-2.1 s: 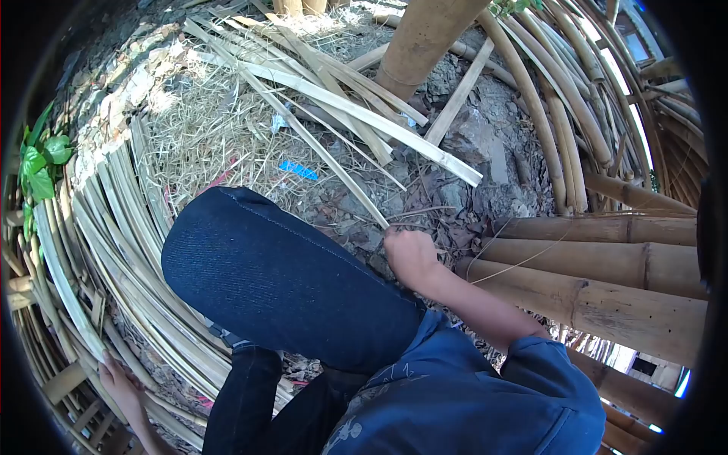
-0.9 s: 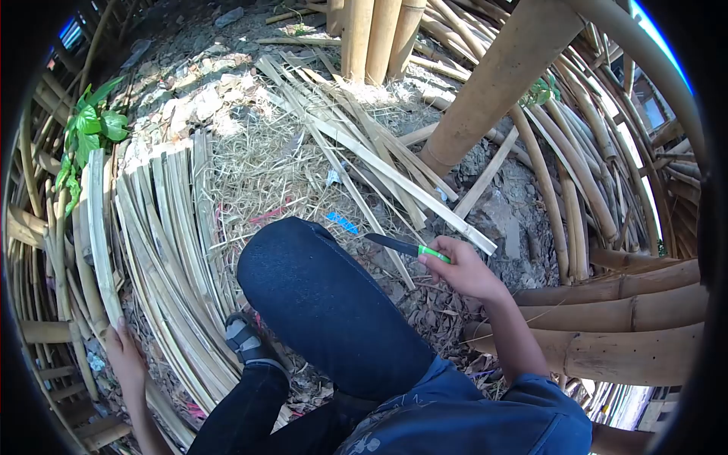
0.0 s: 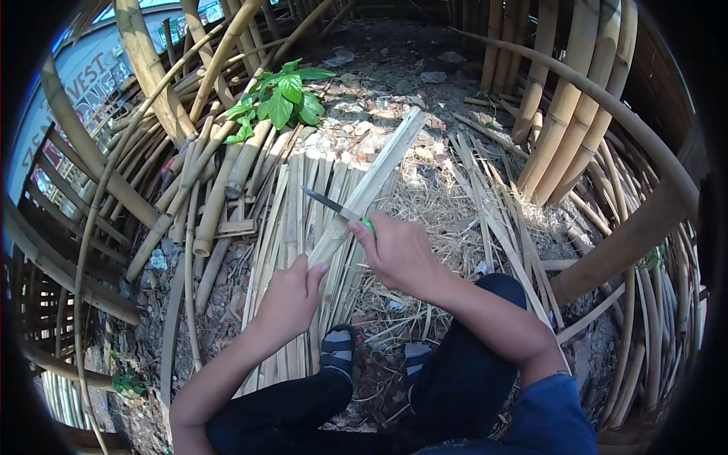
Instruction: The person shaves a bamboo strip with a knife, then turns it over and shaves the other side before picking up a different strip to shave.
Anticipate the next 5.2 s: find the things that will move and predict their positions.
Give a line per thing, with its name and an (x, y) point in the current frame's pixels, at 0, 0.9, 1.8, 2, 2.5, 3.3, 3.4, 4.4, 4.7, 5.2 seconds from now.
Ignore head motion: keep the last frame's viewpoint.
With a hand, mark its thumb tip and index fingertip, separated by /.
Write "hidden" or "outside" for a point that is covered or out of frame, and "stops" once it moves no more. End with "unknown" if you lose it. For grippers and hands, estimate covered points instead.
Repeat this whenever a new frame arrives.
knife with green handle: (347, 214) (366, 204) (462, 161) (415, 184) (422, 187) (436, 225) (438, 224) (343, 247) (346, 248) (352, 240)
wide pale bamboo strip: (338, 231) (331, 240) (293, 251) (286, 235) (301, 237) (313, 234) (313, 234) (345, 236) (347, 235) (340, 246)
left hand: (323, 265)/(306, 282) (312, 281)/(292, 292) (277, 294)/(263, 306) (273, 285)/(261, 299) (286, 281)/(272, 294) (295, 282)/(280, 294) (295, 282)/(280, 295) (322, 289)/(303, 302) stops
right hand: (351, 226)/(377, 236) (372, 214)/(399, 214) (458, 167)/(474, 178) (418, 190)/(435, 173) (403, 208)/(373, 198) (392, 239)/(378, 232) (393, 239)/(378, 231) (342, 257)/(368, 264) (342, 258)/(373, 252) (354, 239)/(386, 235)

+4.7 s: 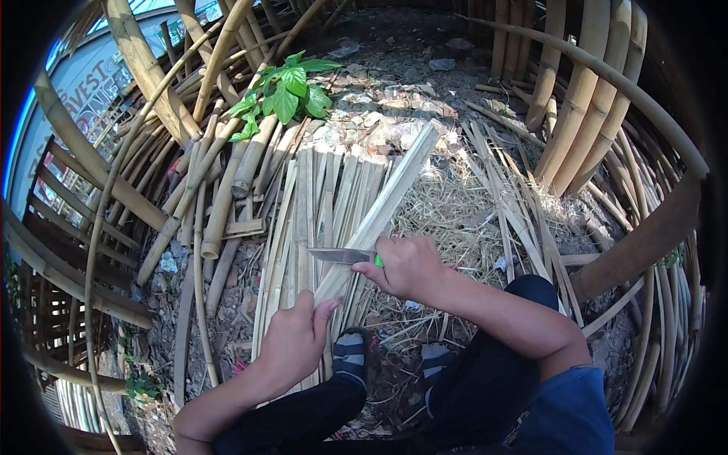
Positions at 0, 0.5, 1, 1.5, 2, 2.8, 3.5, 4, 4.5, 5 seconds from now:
knife with green handle: (357, 256) (364, 246) (386, 223) (405, 210) (368, 253) (402, 199) (459, 151) (364, 251) (377, 240) (400, 209)
wide pale bamboo strip: (358, 242) (351, 254) (345, 253) (330, 265) (323, 265) (337, 270) (312, 265) (332, 268) (331, 270) (323, 273)
left hand: (331, 304)/(310, 320) (326, 303)/(306, 320) (318, 309)/(299, 324) (305, 314)/(288, 333) (302, 313)/(287, 330) (310, 322)/(293, 333) (291, 316)/(279, 335) (305, 319)/(294, 337) (306, 319)/(297, 338) (299, 322)/(291, 343)
right hand: (353, 267)/(387, 258) (366, 246)/(401, 239) (385, 233)/(420, 226) (399, 221)/(434, 216) (367, 264)/(400, 258) (401, 210)/(432, 207) (460, 161)/(471, 189) (364, 260)/(395, 257) (376, 249)/(412, 240) (398, 221)/(434, 213)

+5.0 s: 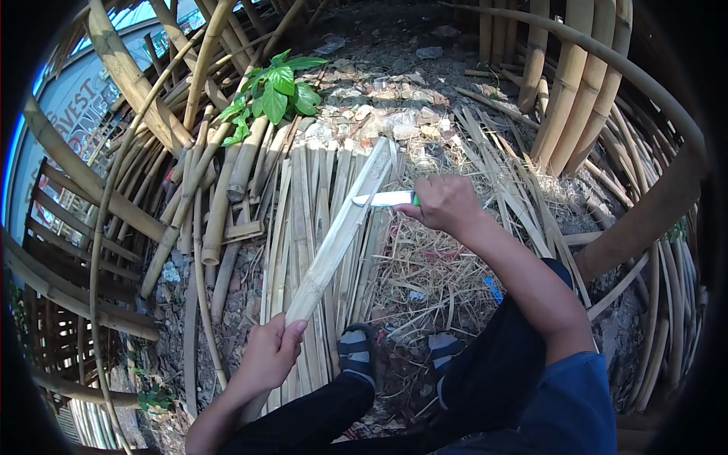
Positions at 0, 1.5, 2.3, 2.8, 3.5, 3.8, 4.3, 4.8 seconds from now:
knife with green handle: (395, 198) (399, 209) (422, 176) (395, 223) (421, 186) (509, 133) (376, 256) (425, 185)
wide pale bamboo strip: (321, 270) (330, 282) (322, 274) (314, 262) (343, 275) (328, 280) (349, 266) (348, 270)
left hand: (301, 321)/(294, 343) (304, 337)/(294, 355) (294, 330)/(289, 348) (292, 321)/(287, 343) (315, 330)/(304, 351) (296, 339)/(290, 355) (322, 317)/(314, 340) (321, 322)/(313, 345)
right hand: (394, 211)/(430, 200) (399, 217)/(430, 208) (419, 187)/(449, 183) (396, 237)/(423, 234) (422, 193)/(448, 189) (499, 130)/(510, 152) (379, 269)/(404, 266) (423, 195)/(450, 204)

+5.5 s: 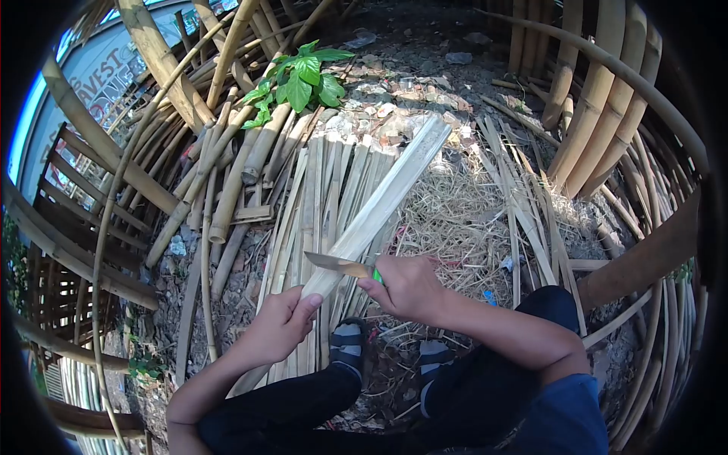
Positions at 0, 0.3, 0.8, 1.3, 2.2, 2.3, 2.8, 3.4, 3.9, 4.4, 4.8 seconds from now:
knife with green handle: (353, 268) (367, 275) (405, 214) (375, 263) (544, 133) (519, 143) (369, 258) (371, 260) (387, 253) (399, 245) (408, 237)
wide pale bamboo strip: (354, 241) (367, 246) (365, 249) (371, 249) (376, 272) (370, 262) (368, 242) (368, 250) (362, 252) (357, 253) (348, 248)
left hand: (318, 293)/(312, 319) (325, 301)/(322, 322) (324, 299)/(320, 322) (329, 303)/(324, 324) (325, 317)/(319, 336) (325, 309)/(320, 331) (330, 300)/(327, 322) (329, 303)/(312, 317) (324, 302)/(307, 319) (320, 304)/(303, 323) (316, 301)/(301, 321)
right hand: (360, 281)/(386, 280) (369, 281)/(403, 265) (406, 228)/(428, 236) (378, 274)/(415, 260) (546, 133)/(535, 161) (518, 147)/(512, 179) (371, 273)/(401, 273) (373, 271)/(409, 260) (389, 263)/(426, 252) (400, 255)/(438, 241) (408, 249)/(441, 237)

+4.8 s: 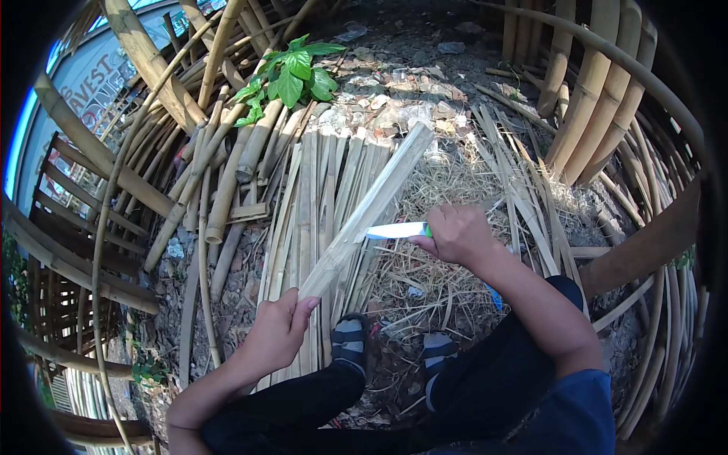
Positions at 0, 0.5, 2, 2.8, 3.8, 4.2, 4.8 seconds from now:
knife with green handle: (407, 230) (367, 254) (433, 163) (413, 185) (359, 241) (364, 245) (380, 224)
wide pale bamboo strip: (346, 243) (339, 237) (353, 260) (349, 259) (363, 230) (369, 233) (364, 240)
left hand: (314, 299)/(300, 320) (308, 293)/(297, 319) (319, 305)/(309, 323) (320, 308)/(301, 319) (319, 288)/(305, 293) (322, 295)/(316, 288) (320, 303)/(315, 299)
right hand: (408, 242)/(441, 228) (384, 269)/(405, 257) (448, 176)/(464, 193) (423, 203)/(443, 213) (372, 255)/(398, 254) (376, 261)/(395, 261) (387, 238)/(411, 242)

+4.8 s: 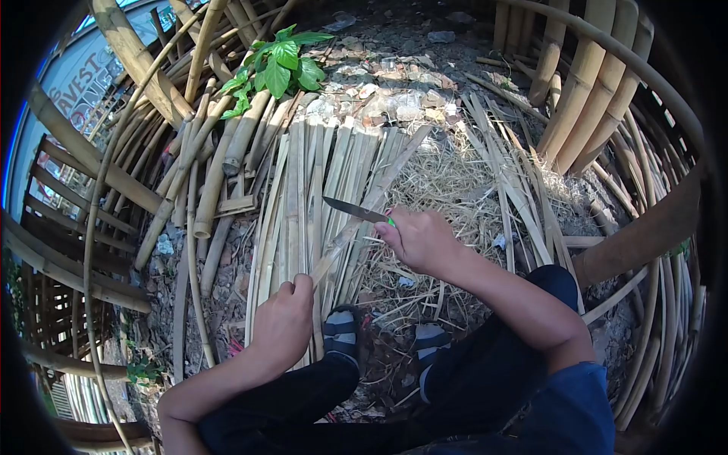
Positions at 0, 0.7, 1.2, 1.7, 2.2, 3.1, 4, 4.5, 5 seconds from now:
knife with green handle: (367, 214) (363, 227) (365, 212) (392, 192) (365, 232) (355, 233) (484, 138) (346, 213) (400, 158)
wide pale bamboo strip: (350, 230) (357, 237) (353, 237) (355, 247) (358, 249) (350, 246) (303, 237) (335, 234) (341, 237)
left hand: (307, 296)/(302, 292) (319, 296)/(306, 298) (316, 294)/(302, 298) (318, 302)/(306, 304) (323, 301)/(308, 304) (313, 302)/(300, 305) (282, 299)/(268, 304) (311, 300)/(298, 306) (312, 300)/(294, 308)
right hand: (375, 228)/(399, 232) (377, 237)/(397, 227) (377, 226)/(401, 236) (402, 204)/(420, 216) (376, 239)/(399, 238) (370, 239)/(394, 240) (478, 147)/(487, 166) (357, 227)/(389, 222) (409, 175)/(433, 179)

